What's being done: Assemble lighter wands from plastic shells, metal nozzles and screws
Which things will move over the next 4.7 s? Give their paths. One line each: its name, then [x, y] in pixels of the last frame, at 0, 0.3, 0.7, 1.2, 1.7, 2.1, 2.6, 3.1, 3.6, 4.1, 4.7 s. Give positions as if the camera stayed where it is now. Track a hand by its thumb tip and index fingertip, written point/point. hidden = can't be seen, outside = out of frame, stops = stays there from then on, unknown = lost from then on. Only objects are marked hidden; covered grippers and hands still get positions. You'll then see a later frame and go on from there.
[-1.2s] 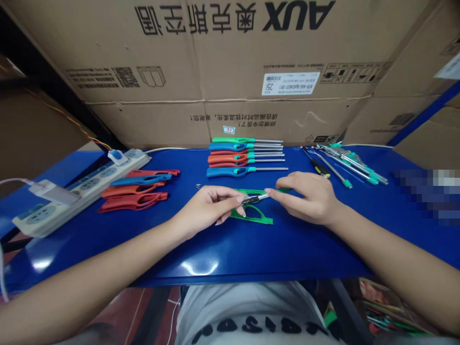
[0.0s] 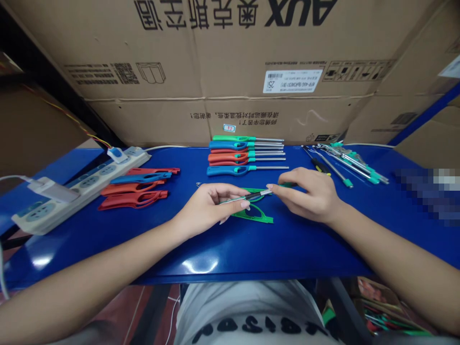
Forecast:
metal nozzle with teal collar and wires: [269, 192] [268, 192] [269, 192] [260, 202] [260, 204] [259, 202] [273, 189] [277, 202] [282, 215] [276, 212] [276, 208]
small black igniter: [252, 197] [251, 196] [250, 196] [236, 206] [236, 207] [229, 204] [227, 198] [236, 197] [240, 207] stops
left hand: [253, 205]/[252, 197] [248, 203]/[249, 195] [248, 202]/[250, 194] [252, 209]/[255, 204] [254, 212]/[255, 208] [255, 211]/[252, 208] [245, 205]/[245, 185] [240, 198]/[242, 196] [236, 209]/[240, 207] [234, 209]/[237, 209] [237, 206]/[237, 207]
right hand: [280, 188]/[270, 187] [277, 189]/[270, 187] [279, 192]/[270, 191] [268, 203]/[263, 199] [267, 205]/[261, 201] [270, 203]/[251, 201] [271, 195]/[260, 190] [275, 209]/[267, 207] [274, 224]/[279, 221] [271, 218]/[277, 218] [266, 212]/[263, 206]

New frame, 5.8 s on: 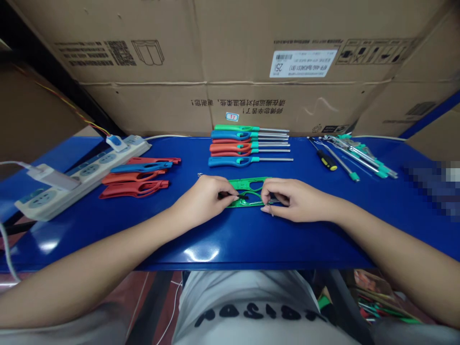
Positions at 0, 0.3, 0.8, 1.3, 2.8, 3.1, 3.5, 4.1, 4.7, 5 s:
left hand: [236, 197]/[240, 200] [234, 198]/[238, 202] [232, 203]/[234, 203] [234, 207]/[235, 202] [231, 207]/[233, 202] [234, 206]/[236, 203] [235, 208]/[236, 205] [247, 210]/[251, 196] [249, 211]/[254, 200] [250, 212]/[254, 199]
right hand: [266, 210]/[268, 207] [266, 210]/[268, 207] [266, 209]/[267, 207] [267, 209]/[268, 207] [266, 208]/[268, 206] [266, 208]/[268, 206] [263, 207]/[269, 206] [261, 197]/[261, 200] [258, 197]/[267, 202] [257, 196]/[266, 202]

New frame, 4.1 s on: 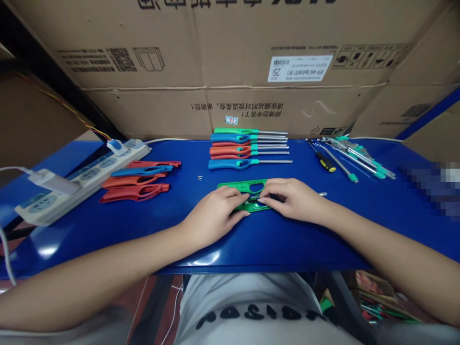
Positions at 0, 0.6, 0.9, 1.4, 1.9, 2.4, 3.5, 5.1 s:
left hand: [248, 212]/[252, 199] [250, 213]/[254, 202] [251, 214]/[254, 202] [252, 213]/[252, 208] [247, 214]/[250, 206] [248, 213]/[257, 210] stops
right hand: [261, 200]/[261, 202] [258, 199]/[267, 204] [257, 199]/[266, 204] [257, 198]/[265, 204] [262, 200]/[264, 204] [269, 205]/[267, 209] [271, 207]/[269, 211] [269, 206]/[272, 206]

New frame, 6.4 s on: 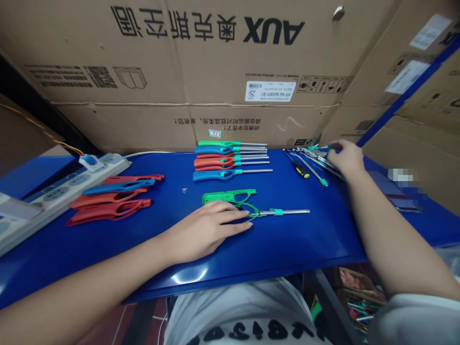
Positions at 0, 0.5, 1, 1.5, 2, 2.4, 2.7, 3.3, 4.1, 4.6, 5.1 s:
green plastic lighter shell half: [244, 212] [241, 213] [241, 213] [233, 216] [231, 219] [231, 219] [232, 220] [235, 220] [242, 214] stops
small teal plastic trigger: [325, 148] [270, 182] [265, 189] [241, 209] [239, 211] [239, 213] [240, 213] stops
left hand: [230, 231]/[253, 226] [232, 217]/[243, 206] [232, 218]/[242, 208] [230, 223]/[236, 210] [231, 225]/[235, 213] [231, 225]/[236, 211] [232, 225]/[238, 210] [233, 224]/[243, 211] [233, 224]/[245, 213] [229, 224]/[241, 214] [228, 221]/[243, 206]
right hand: [329, 150]/[325, 146] [273, 187]/[271, 179] [268, 194]/[274, 193] [251, 211]/[250, 213] [249, 213]/[250, 216] [251, 216]/[254, 219] [251, 215]/[254, 218] [249, 215]/[250, 216] [337, 159]/[334, 162] [331, 160]/[338, 163] [338, 148]/[331, 152]

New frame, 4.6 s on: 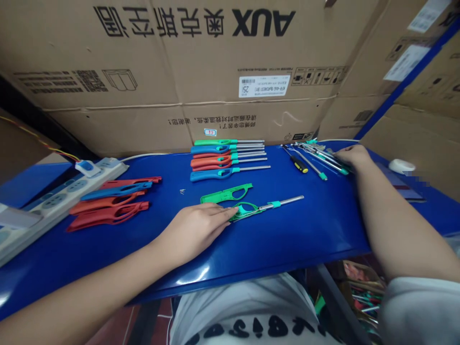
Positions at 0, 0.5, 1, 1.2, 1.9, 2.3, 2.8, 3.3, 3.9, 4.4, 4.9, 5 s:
green plastic lighter shell half: [240, 213] [240, 211] [236, 213] [234, 214] [232, 215] [230, 215] [237, 212] stops
small silver and white lever piece: hidden [334, 140] [237, 201] [236, 203] [230, 199] [229, 198] [229, 199] [230, 200] [232, 203] stops
left hand: [228, 223]/[239, 212] [227, 220]/[241, 204] [235, 214]/[238, 188] [234, 211]/[240, 208] [233, 209]/[228, 204] [234, 205]/[230, 204] [233, 206]/[228, 204] [232, 210]/[228, 205] [234, 211]/[231, 208] stops
right hand: [330, 153]/[337, 156] [337, 141]/[329, 145] [240, 206]/[238, 200] [240, 207]/[237, 197] [245, 220]/[243, 220] [248, 217]/[243, 215] [240, 204]/[244, 203] [243, 203]/[243, 205] [241, 201]/[245, 203] [241, 201]/[245, 203] [239, 203]/[242, 205] [239, 203]/[242, 205]

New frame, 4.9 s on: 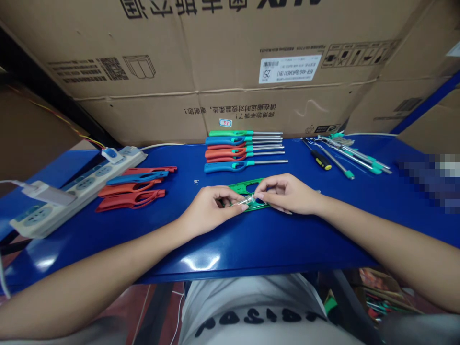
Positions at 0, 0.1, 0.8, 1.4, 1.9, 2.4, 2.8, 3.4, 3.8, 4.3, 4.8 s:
green plastic lighter shell half: [250, 207] [250, 207] [250, 207] [250, 207] [250, 207] [250, 207] [250, 207] [250, 207] [244, 208] [244, 208] [241, 210]
small silver and white lever piece: [246, 200] [246, 200] [248, 201] [247, 199] [249, 198] [248, 199] [248, 199] [245, 199] [241, 210] [242, 206] [242, 206]
left hand: [247, 208]/[246, 204] [247, 208]/[246, 204] [250, 208]/[248, 204] [251, 207]/[248, 203] [251, 207]/[247, 202] [252, 207]/[248, 202] [252, 206]/[249, 202] [246, 207]/[244, 203] [240, 215]/[240, 210] [240, 210]/[243, 210] [241, 211]/[243, 212]
right hand: [253, 198]/[256, 200] [253, 197]/[256, 200] [251, 200]/[256, 200] [250, 194]/[258, 198] [250, 196]/[261, 200] [248, 200]/[259, 201] [249, 196]/[262, 199] [255, 185]/[256, 193] [256, 187]/[255, 193] [254, 190]/[251, 196] [262, 217]/[245, 214]

